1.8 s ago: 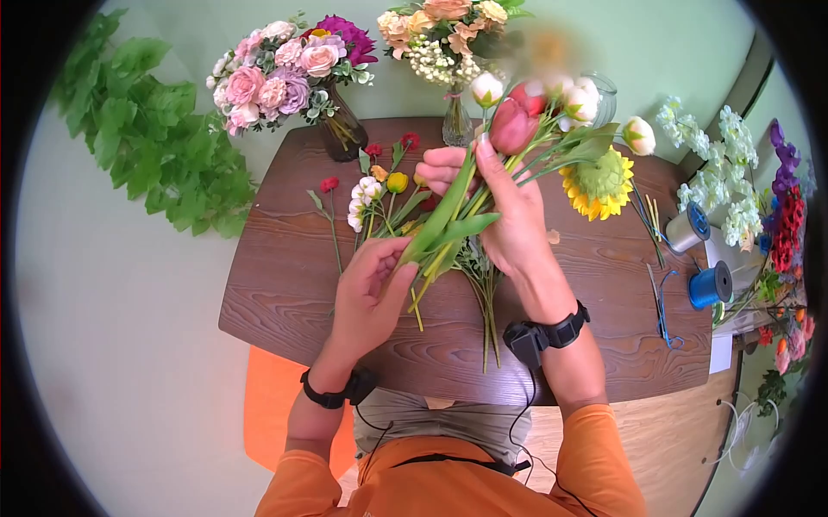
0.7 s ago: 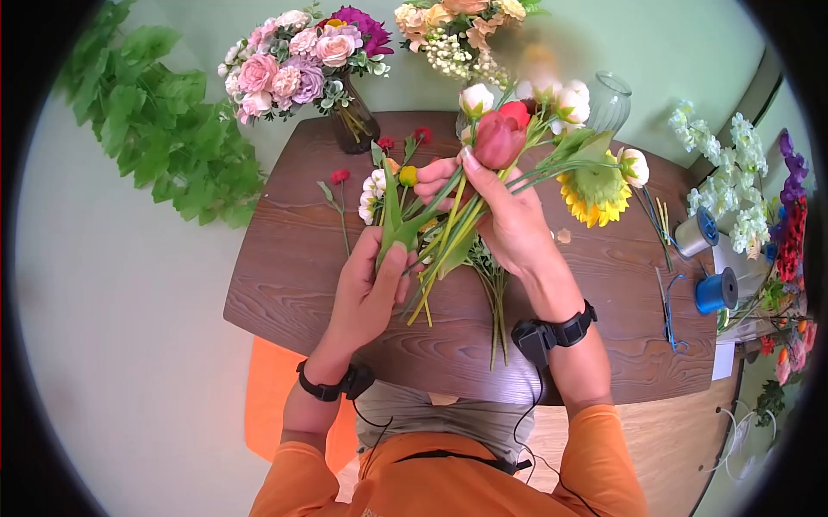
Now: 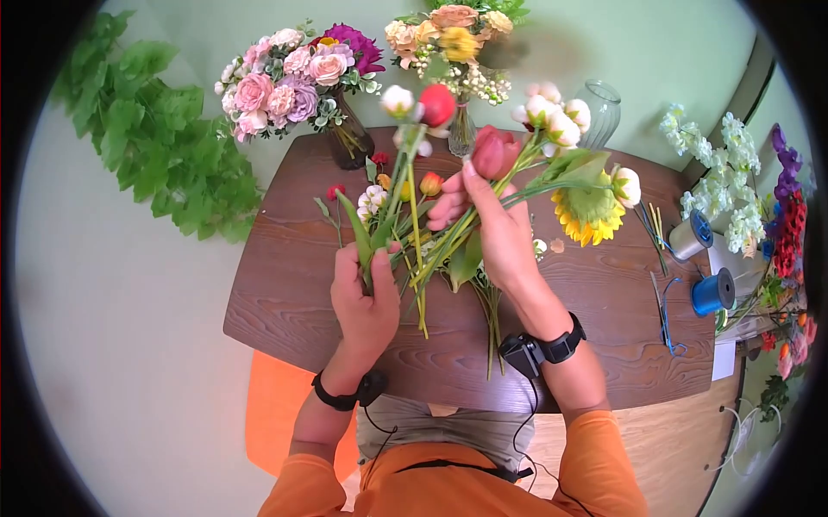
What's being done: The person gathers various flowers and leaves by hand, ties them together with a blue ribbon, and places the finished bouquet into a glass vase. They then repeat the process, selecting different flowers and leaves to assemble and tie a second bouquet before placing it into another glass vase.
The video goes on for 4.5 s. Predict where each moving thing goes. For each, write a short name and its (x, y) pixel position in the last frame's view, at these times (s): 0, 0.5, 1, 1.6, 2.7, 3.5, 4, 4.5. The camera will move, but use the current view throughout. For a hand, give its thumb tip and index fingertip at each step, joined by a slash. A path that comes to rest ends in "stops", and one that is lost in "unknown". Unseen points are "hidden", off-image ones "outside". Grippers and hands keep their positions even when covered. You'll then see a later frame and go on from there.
mixed bouquet with sunflower: (528, 174) (538, 170) (544, 176) (613, 161) (529, 162) (515, 167) (510, 165) (507, 167)
white peony sprig: (406, 149) (405, 212) (433, 229) (415, 245) (414, 220) (417, 223) (409, 224) (415, 235)
bright red tulip: (436, 106) (479, 131) (469, 150) (459, 168) (486, 134) (488, 125) (484, 121) hidden
left hand: (382, 258)/(382, 251) (409, 273)/(406, 261) (449, 274)/(444, 260) (434, 268)/(437, 270) (437, 276)/(435, 269) (438, 275)/(441, 264) (435, 281)/(431, 275) (438, 292)/(438, 288)
right hand: (467, 169)/(443, 184) (460, 173)/(465, 182) (481, 166)/(484, 178) (567, 140)/(554, 149) (489, 156)/(463, 167) (471, 170)/(448, 182) (462, 173)/(431, 192) (465, 171)/(434, 190)

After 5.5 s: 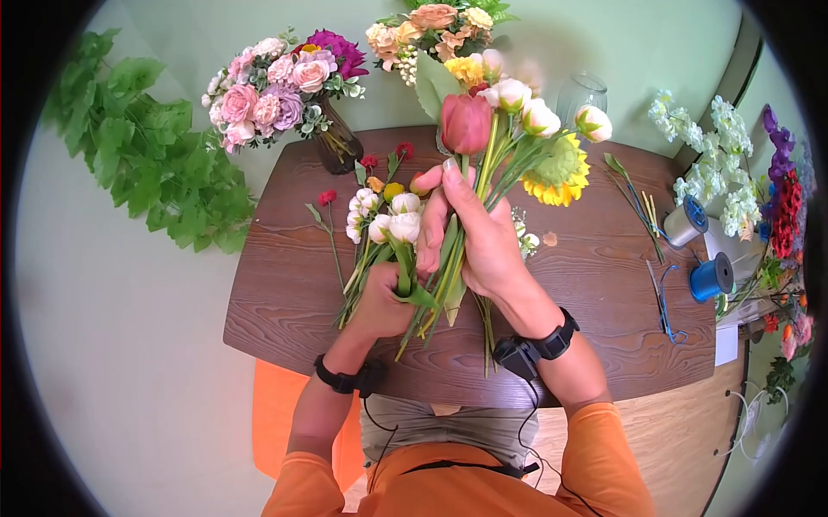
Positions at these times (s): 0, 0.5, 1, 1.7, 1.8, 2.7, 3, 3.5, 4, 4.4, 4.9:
mixed bouquet with sunflower: (498, 162) (487, 163) (482, 164) (481, 167) (485, 167) (441, 197) (443, 191) (468, 168) (467, 169) (484, 164) (482, 169)
white peony sprig: (401, 238) (388, 239) (373, 222) (374, 219) (380, 222) (350, 243) (285, 200) (169, 171) (375, 167) (405, 133) (455, 129)
bright red tulip: hidden hidden (437, 69) (407, 92) (422, 98) hidden hidden (417, 102) hidden hidden hidden
left hand: (432, 296)/(411, 299) (433, 297)/(411, 296) (409, 254)/(412, 253) (412, 243)/(414, 233) (418, 250)/(420, 236) (390, 244)/(382, 227) (305, 196)/(323, 197) (128, 154)/(171, 113) (418, 160)/(411, 157) (443, 147)/(424, 123) (452, 273)/(441, 231)
right hand: (460, 168)/(419, 185) (440, 180)/(409, 199) (436, 180)/(407, 203) (419, 190)/(412, 197) (418, 192)/(416, 194) (417, 237)/(411, 215) (422, 231)/(423, 226) (426, 192)/(411, 202) (428, 185)/(410, 202) (426, 200)/(413, 202) (428, 185)/(419, 192)

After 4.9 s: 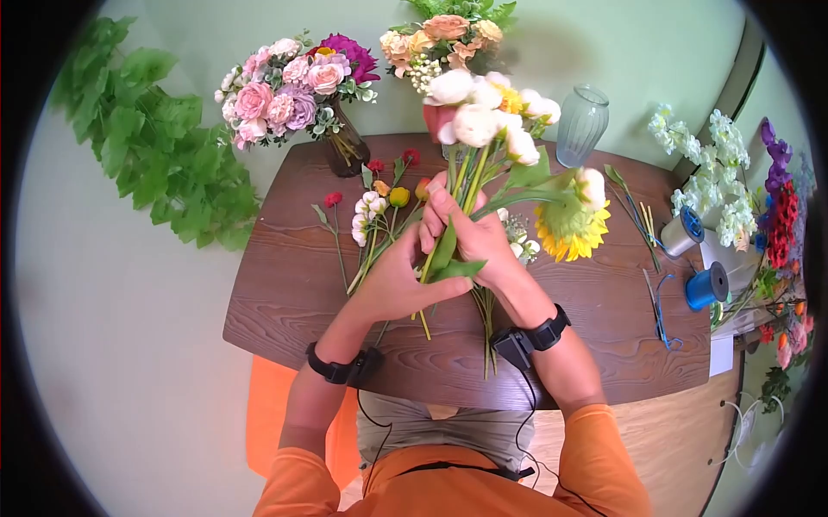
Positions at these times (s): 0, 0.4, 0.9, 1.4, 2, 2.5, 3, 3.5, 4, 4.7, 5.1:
mixed bouquet with sunflower: (489, 174) (490, 182) (502, 180) (508, 188) (520, 178) (514, 174) (527, 166) (535, 172) (539, 179) (534, 177) (536, 171)
white peony sprig: (466, 136) (487, 146) hidden hidden hidden hidden hidden hidden hidden hidden hidden
red carnation stem: (336, 229) (336, 229) (336, 229) (336, 229) (336, 229) (336, 229) (333, 230) (312, 207) (382, 227) (406, 226) (392, 201)
left hand: (458, 273)/(448, 233) (456, 280)/(451, 281) (470, 288)/(470, 294) (462, 279)/(455, 255) (433, 272)/(471, 274) (399, 274)/(437, 267) (336, 253)/(324, 268) (327, 249)/(324, 250) (381, 270)/(370, 269) (410, 263)/(398, 274) (402, 253)/(392, 267)
right hand: (438, 188)/(429, 195) (434, 202)/(430, 208) (458, 179)/(456, 216) (460, 171)/(456, 192) (490, 160)/(478, 202) (508, 153)/(483, 189) (519, 147)/(504, 175) (523, 143)/(509, 175) (524, 145)/(508, 177) (511, 155)/(502, 177) (512, 155)/(502, 176)

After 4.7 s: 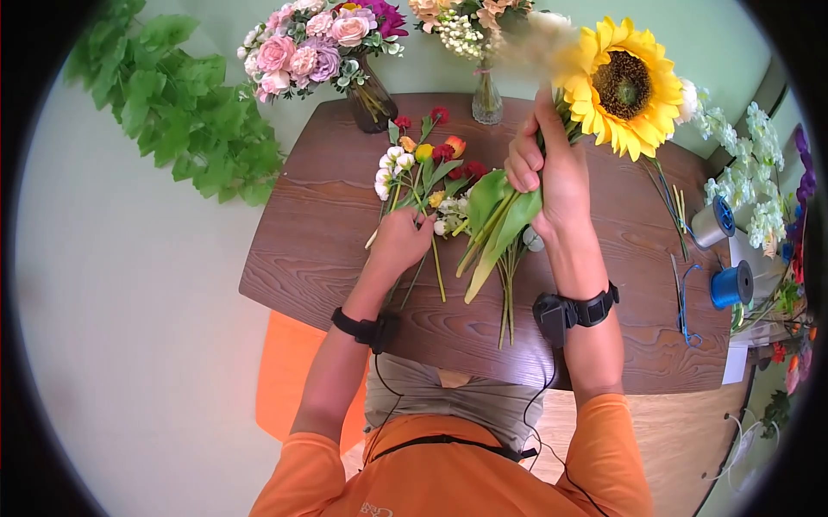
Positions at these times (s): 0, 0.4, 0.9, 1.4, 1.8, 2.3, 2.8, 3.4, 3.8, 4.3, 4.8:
mixed bouquet with sunflower: (563, 129) (566, 124) (535, 133) (545, 137) (542, 136) (553, 117) (561, 119) (540, 121) (563, 109) (577, 118) (575, 115)
red carnation stem: (430, 181) (416, 154) (343, 135) (481, 104) (518, 67) (535, 60) (599, 90) hidden hidden hidden hidden
white bud sprig: (391, 174) (398, 171) (413, 104) (503, 80) (496, 82) (487, 83) (487, 53) hidden hidden hidden hidden
left hand: (432, 220)/(419, 231) (424, 208)/(413, 222) (386, 182)/(401, 189) (469, 170)/(465, 162) (489, 186)/(472, 164) (506, 245)/(510, 217) (510, 229)/(504, 194) (501, 236)/(496, 190) (487, 229)/(470, 161) (416, 207)/(376, 194) (403, 199)/(387, 187)
right hand: (539, 105)/(529, 127) (541, 105)/(530, 126) (492, 143)/(486, 157) (472, 141)/(478, 126) (502, 131)/(491, 135) (522, 122)/(495, 138) (515, 147)/(474, 116) (489, 139)/(470, 122) (530, 105)/(515, 113) (539, 99)/(531, 101) (534, 102)/(529, 106)

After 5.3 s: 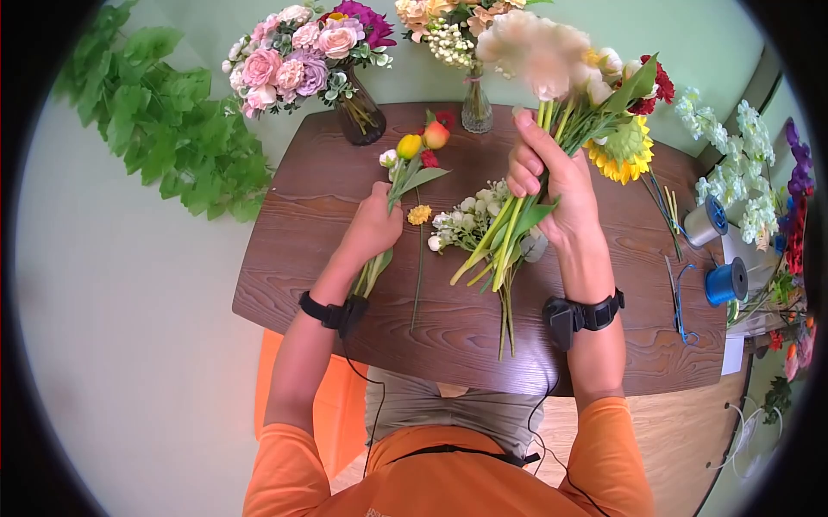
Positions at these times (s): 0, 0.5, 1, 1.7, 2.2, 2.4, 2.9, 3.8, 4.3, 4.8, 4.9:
mixed bouquet with sunflower: (569, 129) (567, 133) (564, 136) (556, 137) (549, 136) (547, 134) (549, 134) (538, 138) (574, 126) (553, 131) (554, 133)
yellow tulip: (409, 147) (348, 176) (365, 183) (375, 192) stops
orange tulip: (436, 136) (372, 154) (416, 184) (424, 192) stops
yellow carnation stem: (419, 215) (419, 215) (419, 215) (430, 204) (376, 189) (375, 189) (345, 136) (527, 79) (597, 60) (570, 61) (569, 61)
left hand: (395, 206)/(389, 200) (367, 229)/(365, 226) (370, 233)/(363, 231) (412, 261)/(405, 257) (362, 250)/(356, 242) (366, 250)/(358, 244) (352, 220)/(355, 229) (499, 176)/(491, 179) (361, 211)/(358, 199) (387, 247)/(362, 250) (382, 240)/(362, 249)

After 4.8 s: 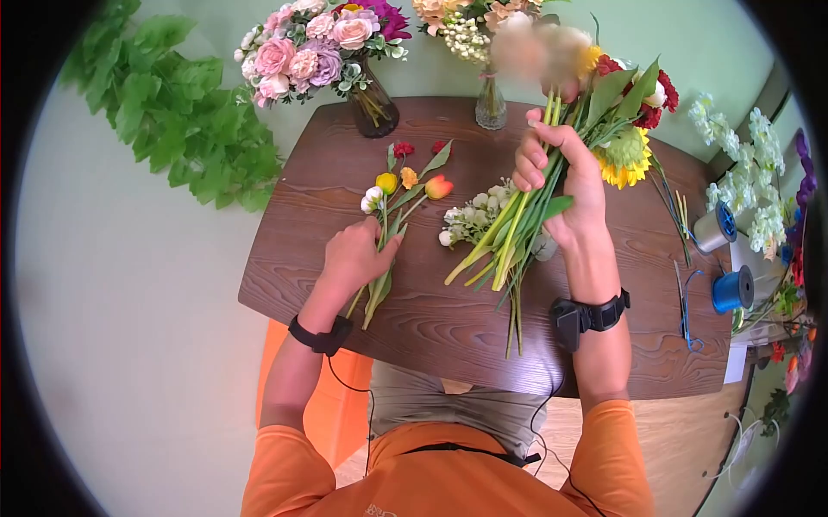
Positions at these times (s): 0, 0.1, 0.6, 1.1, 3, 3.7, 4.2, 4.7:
mixed bouquet with sunflower: (572, 129) (573, 131) (567, 136) (646, 179) (624, 223) (609, 234) stops
bright red tulip: hidden hidden hidden hidden (648, 187) (635, 199) stops
yellow tulip: (387, 184) (387, 184) (378, 152) (374, 138) (418, 186) (442, 175) (370, 129) (431, 97)
left hand: (398, 240)/(372, 243) (393, 233)/(372, 242) (373, 205)/(375, 212) (364, 199)/(375, 200) (400, 264)/(417, 262) (439, 262)/(455, 259) (415, 187)/(424, 186) (435, 181)/(429, 171)
right hand: (547, 125)/(529, 116) (545, 126)/(528, 117) (541, 125)/(528, 121) (616, 171)/(618, 184) (610, 247)/(629, 237) (534, 320)/(533, 309) (448, 258)/(462, 242) (429, 197)/(448, 176)

